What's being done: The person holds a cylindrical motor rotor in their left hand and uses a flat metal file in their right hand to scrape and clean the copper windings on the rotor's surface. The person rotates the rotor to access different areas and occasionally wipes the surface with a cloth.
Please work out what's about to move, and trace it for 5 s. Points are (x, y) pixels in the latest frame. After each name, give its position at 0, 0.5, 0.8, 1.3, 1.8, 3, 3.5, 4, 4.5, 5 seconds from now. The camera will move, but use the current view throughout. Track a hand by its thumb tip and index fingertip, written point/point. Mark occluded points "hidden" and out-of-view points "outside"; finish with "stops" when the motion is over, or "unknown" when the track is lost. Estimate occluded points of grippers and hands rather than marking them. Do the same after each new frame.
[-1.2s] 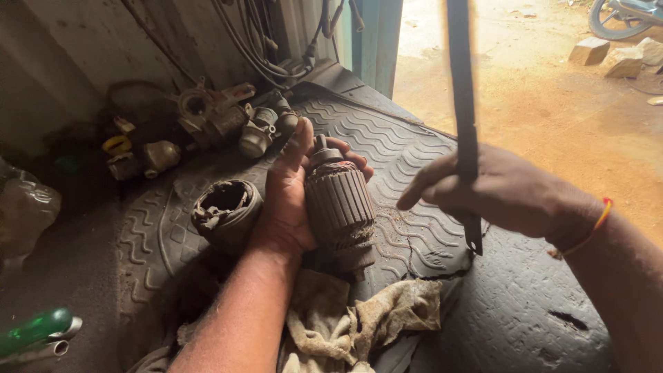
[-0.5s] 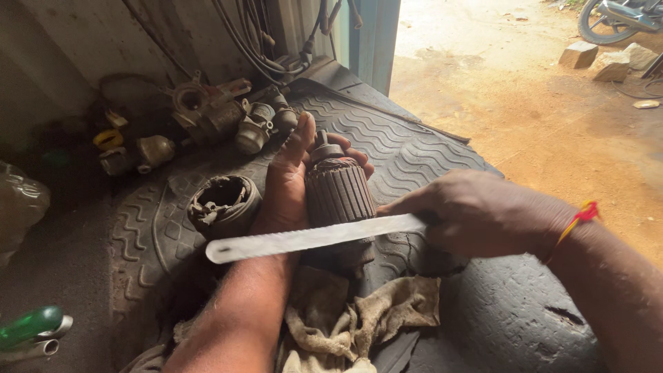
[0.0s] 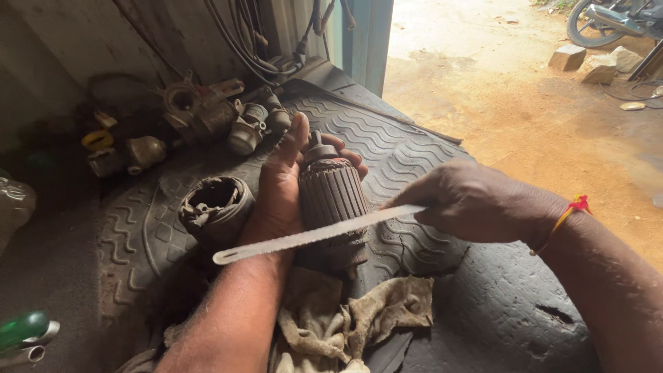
flat metal file blade: (347, 226) (356, 192) (365, 177) (366, 181) (374, 186) (584, 33) (467, 11) (439, 39) (432, 48) (387, 69)
left hand: (292, 114)/(333, 141) (295, 117)/(332, 143) (297, 117)/(334, 143) (295, 116)/(333, 143) (292, 114)/(335, 142) (295, 108)/(343, 142) (298, 112)/(339, 143) (301, 112)/(341, 143) (306, 114)/(348, 146) (302, 119)/(357, 143)
right hand: (418, 218)/(389, 207) (424, 199)/(406, 193) (430, 190)/(410, 178) (437, 195)/(407, 180) (444, 206)/(401, 191) (503, 90)/(477, 91) (418, 57)/(385, 74) (412, 62)/(362, 72) (401, 74)/(355, 68) (376, 101)/(332, 121)

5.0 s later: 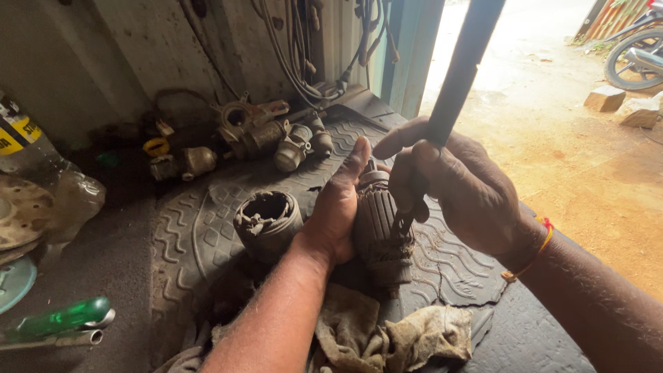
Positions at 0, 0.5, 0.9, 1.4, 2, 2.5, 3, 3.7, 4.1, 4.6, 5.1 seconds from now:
flat metal file blade: (448, 109) (454, 101) (491, 87) (485, 94) (476, 93) (459, 96) (450, 104) (511, 78) (490, 91) (482, 94) (445, 103)
left hand: (354, 146)/(402, 172) (355, 132)/(407, 165) (358, 138)/(387, 169) (358, 139)/(389, 169) (355, 140)/(386, 171) (358, 139)/(387, 171) (356, 135)/(396, 171) (360, 140)/(386, 168) (369, 147)/(393, 175) (367, 147)/(390, 171) (366, 145)/(390, 170)
right hand: (436, 137)/(386, 151) (437, 129)/(396, 152) (473, 100)/(425, 117) (466, 116)/(418, 125) (456, 117)/(414, 134) (446, 128)/(404, 148) (438, 147)/(404, 150) (493, 92)/(449, 108) (470, 112)/(431, 124) (457, 117)/(419, 134) (435, 137)/(403, 157)

